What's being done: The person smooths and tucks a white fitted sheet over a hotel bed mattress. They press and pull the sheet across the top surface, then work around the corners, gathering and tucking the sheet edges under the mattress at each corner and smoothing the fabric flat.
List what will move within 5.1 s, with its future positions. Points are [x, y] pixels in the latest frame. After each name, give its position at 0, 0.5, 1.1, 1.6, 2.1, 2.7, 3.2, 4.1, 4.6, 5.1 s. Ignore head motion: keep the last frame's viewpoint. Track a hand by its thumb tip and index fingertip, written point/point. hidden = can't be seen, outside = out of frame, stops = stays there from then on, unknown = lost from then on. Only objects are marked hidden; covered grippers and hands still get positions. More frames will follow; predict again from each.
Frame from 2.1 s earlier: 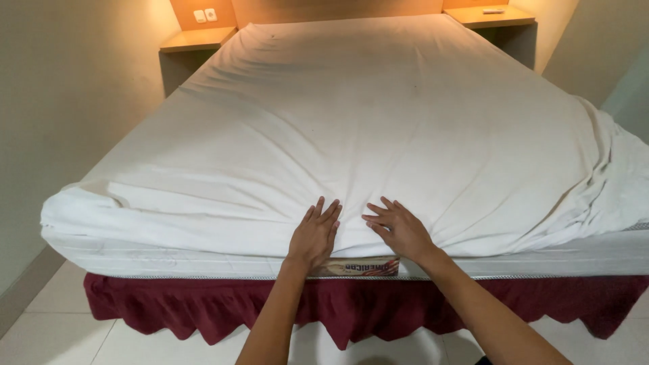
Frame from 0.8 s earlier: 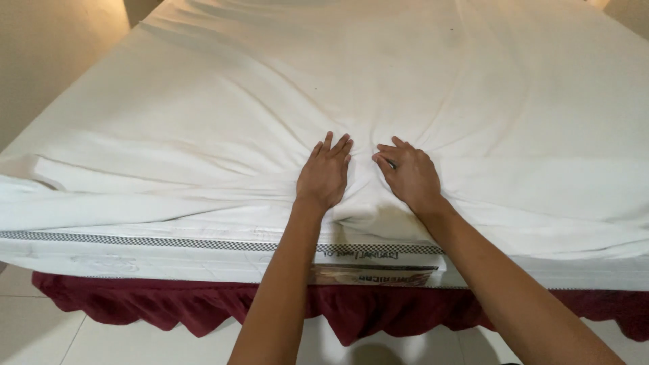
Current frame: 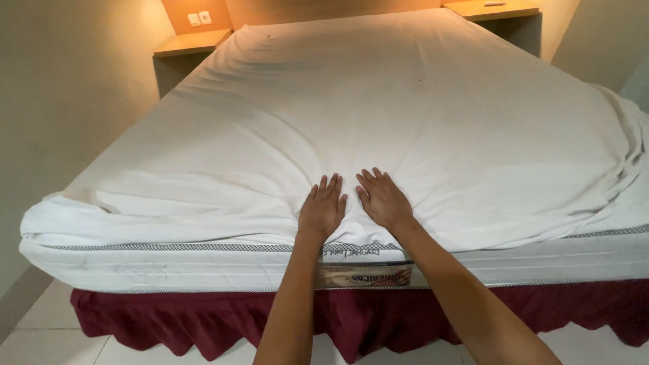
white fitted sheet: [347, 122] [343, 122] [341, 130] [346, 134] [347, 130] [337, 130] [334, 138] [322, 138] [333, 138] [359, 142]
left hand: [344, 196]/[338, 177] [343, 204]/[336, 182] [342, 206]/[336, 185] [345, 223]/[337, 198] [347, 238]/[339, 212] [313, 220]/[303, 198] [312, 204]/[309, 194] [309, 205]/[304, 187] [310, 236]/[306, 212] [313, 236]/[306, 212]
right hand: [357, 189]/[359, 176] [349, 202]/[358, 177] [348, 204]/[357, 179] [350, 224]/[360, 195] [352, 240]/[362, 206] [325, 225]/[333, 198] [321, 202]/[327, 203] [313, 208]/[320, 186] [314, 240]/[326, 212] [330, 246]/[337, 217]

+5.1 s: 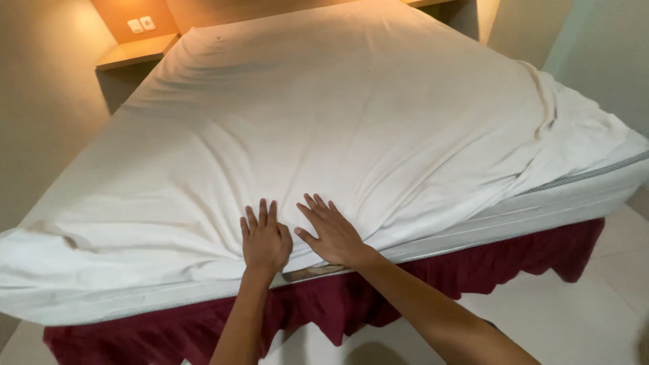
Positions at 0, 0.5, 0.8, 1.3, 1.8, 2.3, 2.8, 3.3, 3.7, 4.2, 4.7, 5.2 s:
white fitted sheet: [314, 127] [329, 119] [335, 129] [334, 133] [329, 128] [322, 131] [328, 135] [336, 138] [329, 135] [305, 116] [286, 121] [241, 86]
left hand: [281, 223]/[272, 202] [430, 197]/[422, 171] [413, 182]/[411, 166] [413, 187]/[402, 169] [396, 158]/[391, 146] [399, 167]/[391, 144] [424, 217]/[411, 186] [451, 247]/[430, 209] [449, 248]/[431, 211] [297, 176]/[284, 158] [213, 194]/[205, 179] [215, 195]/[206, 178]
right hand: [298, 230]/[303, 202] [421, 172]/[428, 154] [438, 162]/[432, 151] [417, 176]/[419, 158] [407, 140]/[405, 136] [398, 159]/[417, 130] [417, 198]/[434, 163] [442, 229]/[459, 186] [439, 235]/[457, 186] [331, 177]/[337, 160] [242, 186]/[246, 168] [242, 185]/[243, 167]

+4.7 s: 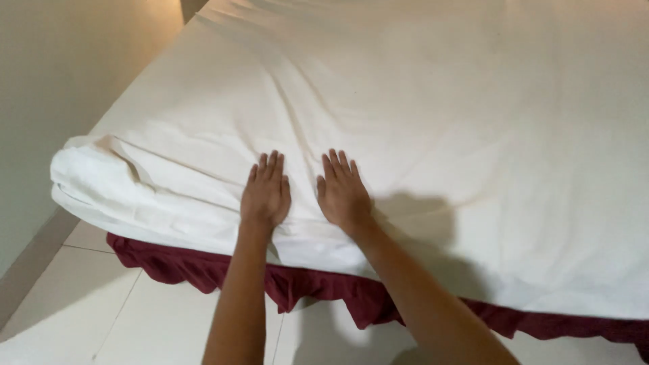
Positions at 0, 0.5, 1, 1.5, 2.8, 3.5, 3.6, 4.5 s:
white fitted sheet: [390, 112] [346, 51] [301, 75] [301, 71] [241, 76] [248, 61] [250, 63] [251, 52]
left hand: [284, 177]/[279, 155] [287, 178]/[280, 154] [284, 162]/[280, 140] [269, 148]/[272, 127] [199, 129]/[205, 109] [196, 126]/[205, 121] [199, 108]/[204, 111] [197, 107]/[199, 84]
right hand: [319, 179]/[327, 156] [319, 176]/[323, 152] [314, 159]/[319, 141] [306, 141]/[321, 127] [214, 136]/[236, 118] [201, 128]/[218, 124] [205, 110]/[219, 112] [196, 105]/[223, 86]

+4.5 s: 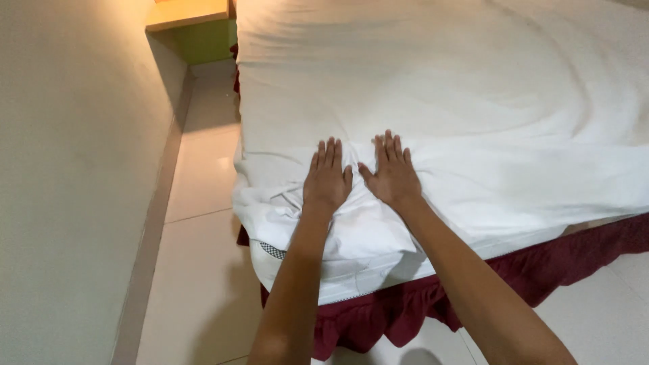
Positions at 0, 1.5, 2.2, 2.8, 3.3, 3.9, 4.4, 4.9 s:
white fitted sheet: [436, 91] [475, 112] [433, 102] [446, 116] [449, 121] [445, 137] [444, 154] [435, 159]
left hand: [348, 167]/[336, 142] [286, 230]/[287, 204] [312, 185]/[315, 177] [304, 197]/[302, 171] [308, 229]/[311, 213] [298, 277]/[297, 252] [276, 334]/[280, 304] [265, 364]/[269, 339]
right hand: [360, 164]/[380, 135] [358, 244]/[366, 209] [349, 186]/[346, 183] [348, 188]/[346, 171] [324, 234]/[326, 216] [308, 279]/[302, 255] [295, 347]/[294, 317] outside/[278, 356]

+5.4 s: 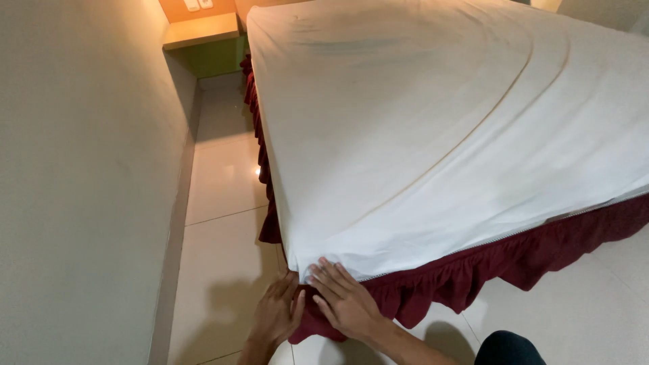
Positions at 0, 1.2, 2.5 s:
white fitted sheet: [426, 112] [436, 97] [429, 102]
left hand: [300, 290]/[298, 275] [350, 192]/[343, 174] [350, 174]/[332, 158]
right hand: [315, 300]/[311, 276] [358, 191]/[363, 168] [369, 164]/[384, 143]

